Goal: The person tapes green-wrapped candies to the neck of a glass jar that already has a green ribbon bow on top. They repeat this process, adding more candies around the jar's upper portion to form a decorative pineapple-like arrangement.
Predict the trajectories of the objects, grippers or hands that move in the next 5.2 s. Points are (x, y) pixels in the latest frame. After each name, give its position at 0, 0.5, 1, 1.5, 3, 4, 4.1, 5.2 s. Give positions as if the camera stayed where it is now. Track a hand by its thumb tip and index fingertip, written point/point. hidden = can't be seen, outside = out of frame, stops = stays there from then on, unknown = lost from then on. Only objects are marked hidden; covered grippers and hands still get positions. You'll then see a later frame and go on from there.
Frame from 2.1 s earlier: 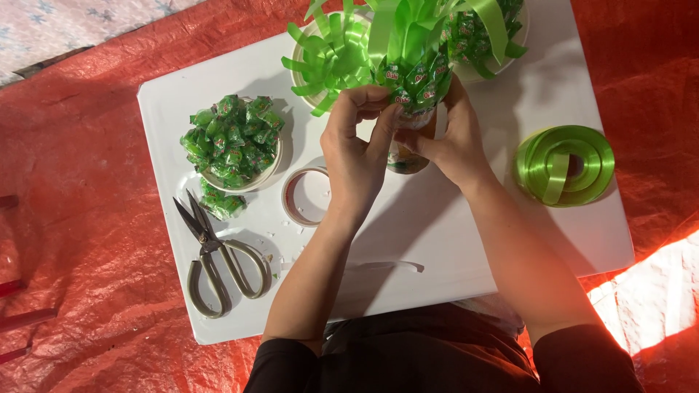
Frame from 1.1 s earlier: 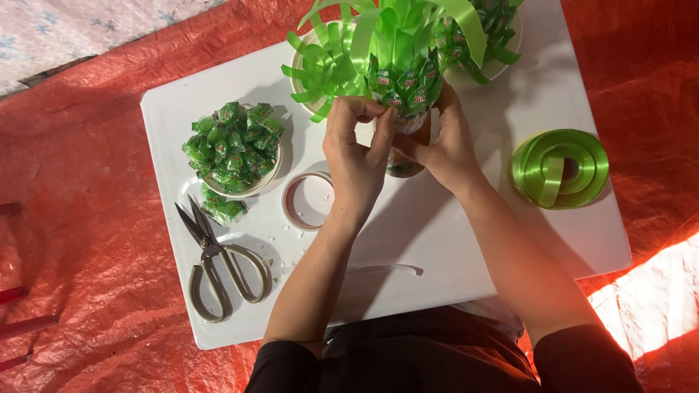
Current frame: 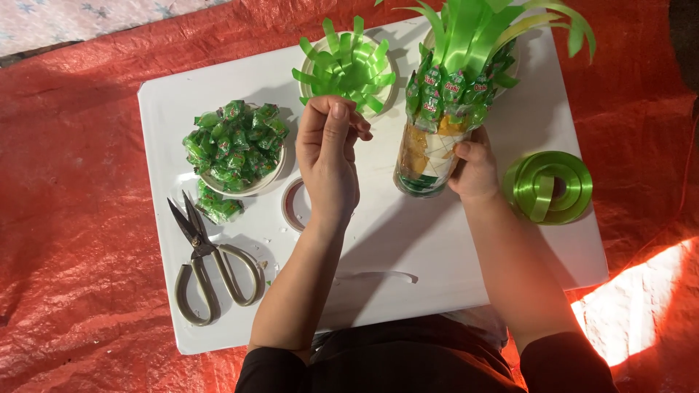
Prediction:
glass jar decorated with green candies and ribbon: (442, 114) (438, 116) (433, 113) (422, 110) (427, 109) (417, 109) stops
left hand: (337, 107)/(352, 109) (333, 104)/(347, 108) (382, 115)/(371, 96) (432, 143)/(385, 81) (411, 124)/(396, 109) (389, 118)/(383, 107) (386, 118)/(380, 107) (420, 132)/(381, 89)
right hand: (452, 144)/(450, 99) (449, 149)/(448, 101) (432, 145)/(457, 87) (408, 145)/(479, 73) (388, 157)/(473, 84) (401, 149)/(441, 86) (400, 150)/(444, 87) (396, 145)/(471, 80)

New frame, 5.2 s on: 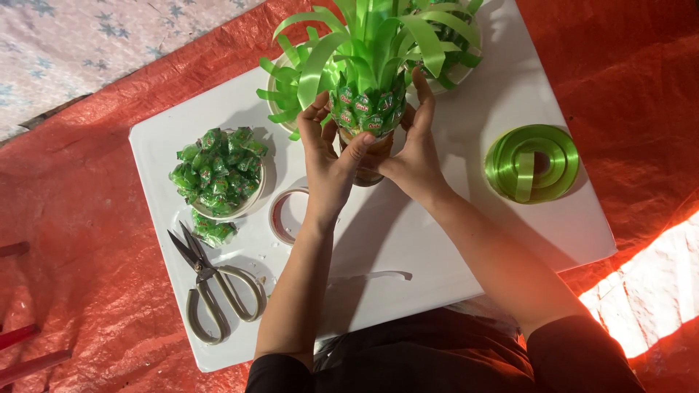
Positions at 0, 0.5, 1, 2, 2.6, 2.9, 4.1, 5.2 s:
glass jar decorated with green candies and ribbon: (368, 111) (372, 111) (368, 118) (377, 122) (380, 121) (381, 123) (390, 120) (394, 118)
left hand: (369, 135)/(328, 98) (350, 131)/(319, 94) (357, 139)/(321, 92) (360, 146)/(326, 100) (372, 147)/(319, 94) (374, 151)/(316, 93) (377, 152)/(363, 154) (372, 157)/(325, 97)
right hand: (353, 151)/(418, 72) (369, 150)/(425, 61) (368, 157)/(428, 58) (389, 158)/(426, 58) (385, 174)/(426, 60) (388, 176)/(419, 63) (407, 165)/(402, 99) (410, 157)/(407, 95)

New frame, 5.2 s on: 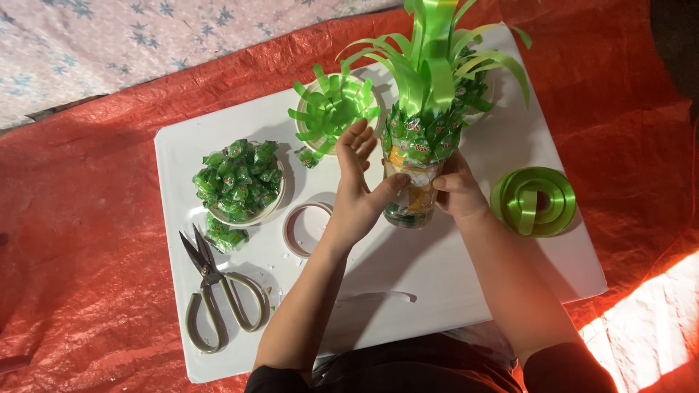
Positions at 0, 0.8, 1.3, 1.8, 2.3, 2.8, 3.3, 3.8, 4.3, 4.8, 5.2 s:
glass jar decorated with green candies and ribbon: (419, 146) (409, 148) (402, 151) (421, 143) (429, 134) (397, 121) (408, 125) (416, 128) (415, 127) (419, 128) (427, 126)
left hand: (405, 177)/(365, 120) (409, 179)/(349, 128) (391, 169)/(344, 126) (417, 190)/(359, 114) (430, 198)/(357, 129) (414, 175)/(339, 120) (421, 177)/(360, 123) (431, 181)/(370, 125) (427, 182)/(362, 123) (426, 182)/(363, 123) (427, 194)/(352, 116)
right hand: (427, 184)/(427, 128) (422, 184)/(426, 136) (406, 192)/(429, 126) (445, 177)/(431, 129) (457, 169)/(436, 127) (427, 144)/(436, 134) (431, 143)/(438, 136) (432, 140)/(444, 141) (452, 128)/(459, 127) (489, 126)/(460, 94) (437, 161)/(466, 97)

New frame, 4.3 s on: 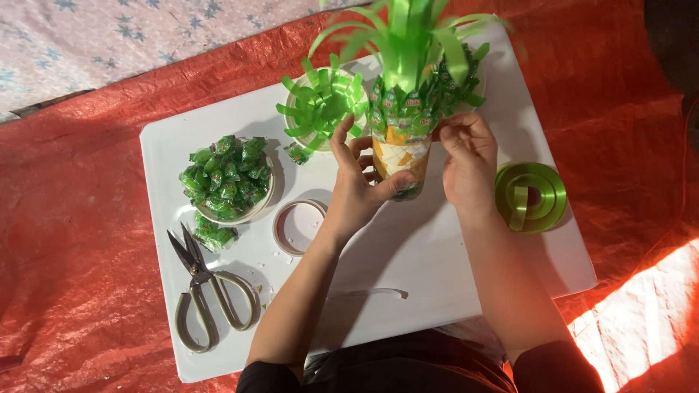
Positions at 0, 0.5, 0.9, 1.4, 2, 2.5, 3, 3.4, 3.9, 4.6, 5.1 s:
glass jar decorated with green candies and ribbon: (402, 123) (405, 124) (413, 123) (416, 113) (401, 120) (399, 131) (400, 134) (401, 133) (412, 141) (409, 124) (387, 122)
left hand: (414, 180)/(348, 119) (413, 180)/(348, 120) (413, 192)/(337, 113) (366, 147)/(358, 128) (380, 154)/(373, 151) (376, 158)/(373, 165) (377, 164)/(374, 171) (378, 169)/(374, 176) (382, 176)/(373, 179) (382, 166)/(357, 139) (393, 174)/(336, 112)
right hand: (439, 124)/(447, 123) (476, 122)/(448, 89) (424, 158)/(454, 93) (419, 145)/(473, 96) (393, 162)/(465, 106) (383, 167)/(464, 111) (383, 170)/(475, 108) (383, 172)/(457, 123) (410, 178)/(455, 127) (436, 147)/(454, 101) (414, 150)/(419, 122)

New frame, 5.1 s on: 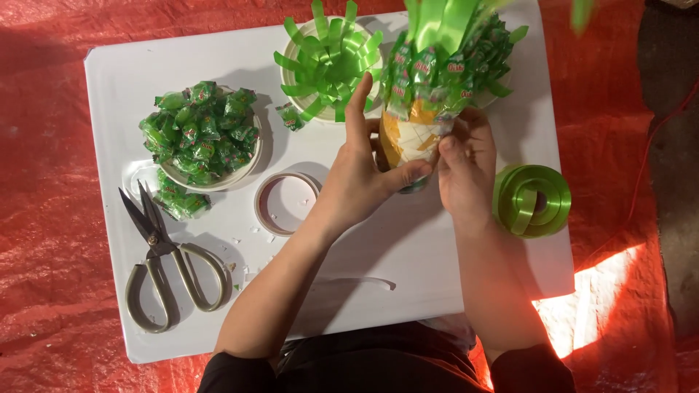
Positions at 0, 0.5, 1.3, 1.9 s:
glass jar decorated with green candies and ribbon: (424, 100) (422, 103) (455, 121) (465, 129)
left hand: (427, 166)/(364, 77) (433, 160)/(367, 87) (440, 185)/(399, 107) (435, 192)/(410, 119)
right hand: (447, 140)/(454, 106) (466, 135)/(463, 122) (475, 149)/(515, 115) (474, 157)/(541, 71)

